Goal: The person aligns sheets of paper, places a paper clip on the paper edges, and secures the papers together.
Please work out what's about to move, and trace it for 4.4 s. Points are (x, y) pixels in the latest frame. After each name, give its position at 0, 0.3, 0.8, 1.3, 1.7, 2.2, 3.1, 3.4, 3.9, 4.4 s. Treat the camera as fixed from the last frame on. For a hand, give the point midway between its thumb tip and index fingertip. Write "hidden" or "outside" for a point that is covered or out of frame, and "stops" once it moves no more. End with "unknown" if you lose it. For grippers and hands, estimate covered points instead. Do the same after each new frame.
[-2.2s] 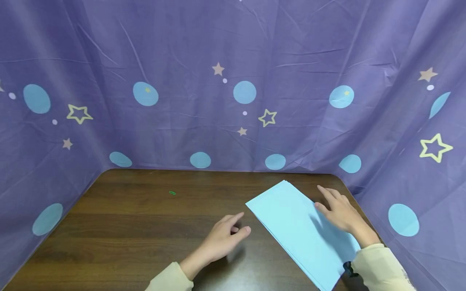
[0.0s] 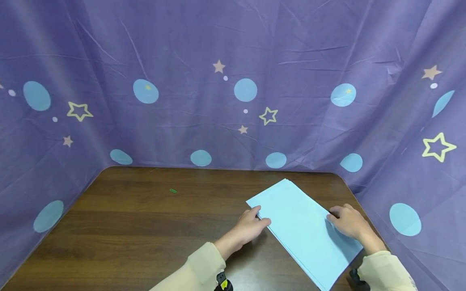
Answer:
stack of light blue paper sheets: (301, 226) (302, 225) (299, 225) (295, 225) (293, 225) (290, 224) (289, 223) (288, 222) (282, 221) (276, 221)
left hand: (260, 213) (261, 214) (260, 211) (256, 209) (255, 207) (253, 208) (254, 208) (253, 208) (247, 206) (243, 205)
right hand: (324, 212) (323, 213) (320, 213) (315, 214) (313, 214) (312, 217) (311, 219) (310, 219) (304, 220) (299, 220)

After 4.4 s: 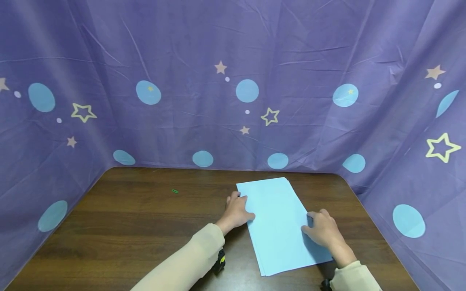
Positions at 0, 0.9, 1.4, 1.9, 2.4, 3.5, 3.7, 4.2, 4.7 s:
stack of light blue paper sheets: (277, 221) (269, 221) (265, 221) (262, 221) (254, 220) (238, 219) (236, 219) (231, 220) (228, 221)
left hand: (244, 205) (237, 205) (232, 204) (229, 204) (223, 202) (207, 202) (206, 202) (202, 202) (200, 203)
right hand: (301, 221) (293, 223) (288, 223) (285, 224) (278, 224) (263, 227) (261, 227) (255, 228) (253, 230)

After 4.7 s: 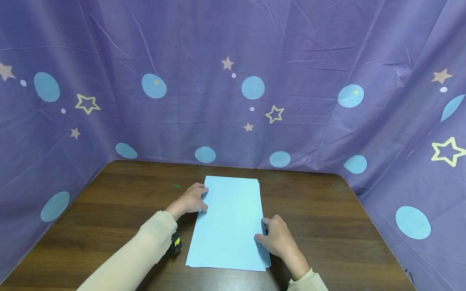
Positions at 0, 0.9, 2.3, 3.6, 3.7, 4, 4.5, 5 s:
right hand: (254, 228) (255, 223) (261, 209) (258, 208) stops

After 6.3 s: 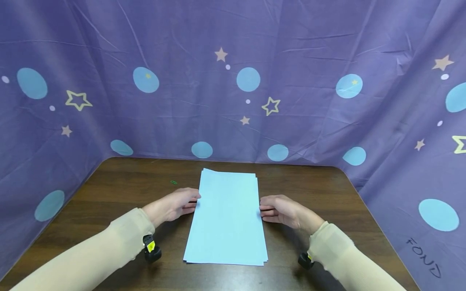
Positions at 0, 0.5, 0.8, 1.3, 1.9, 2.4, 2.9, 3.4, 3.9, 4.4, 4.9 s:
stack of light blue paper sheets: (227, 213) (228, 212) (228, 212) (228, 212) (228, 210) (228, 208) (228, 206) (229, 206) (229, 203) (231, 198) (232, 191)
left hand: (194, 195) (195, 195) (195, 194) (195, 194) (194, 191) (193, 189) (192, 188) (193, 188) (192, 184) (195, 179) (196, 174)
right hand: (255, 202) (255, 202) (256, 202) (255, 203) (255, 203) (256, 202) (256, 200) (257, 195) (255, 190) (257, 185) (259, 182)

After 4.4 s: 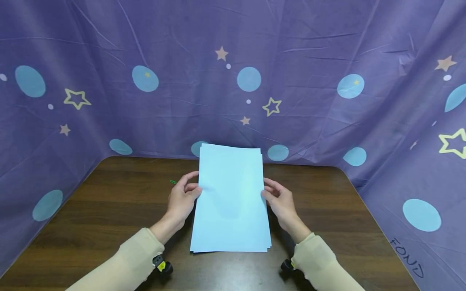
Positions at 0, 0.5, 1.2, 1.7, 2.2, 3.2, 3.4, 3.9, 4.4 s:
stack of light blue paper sheets: (231, 198) (232, 191) (235, 177) (238, 169) (239, 168) (238, 174) stops
left hand: (195, 179) (196, 174) (195, 165) (195, 161) (195, 162) (195, 169) stops
right hand: (257, 185) (260, 182) (266, 172) (271, 168) (273, 170) (272, 176) (273, 176) stops

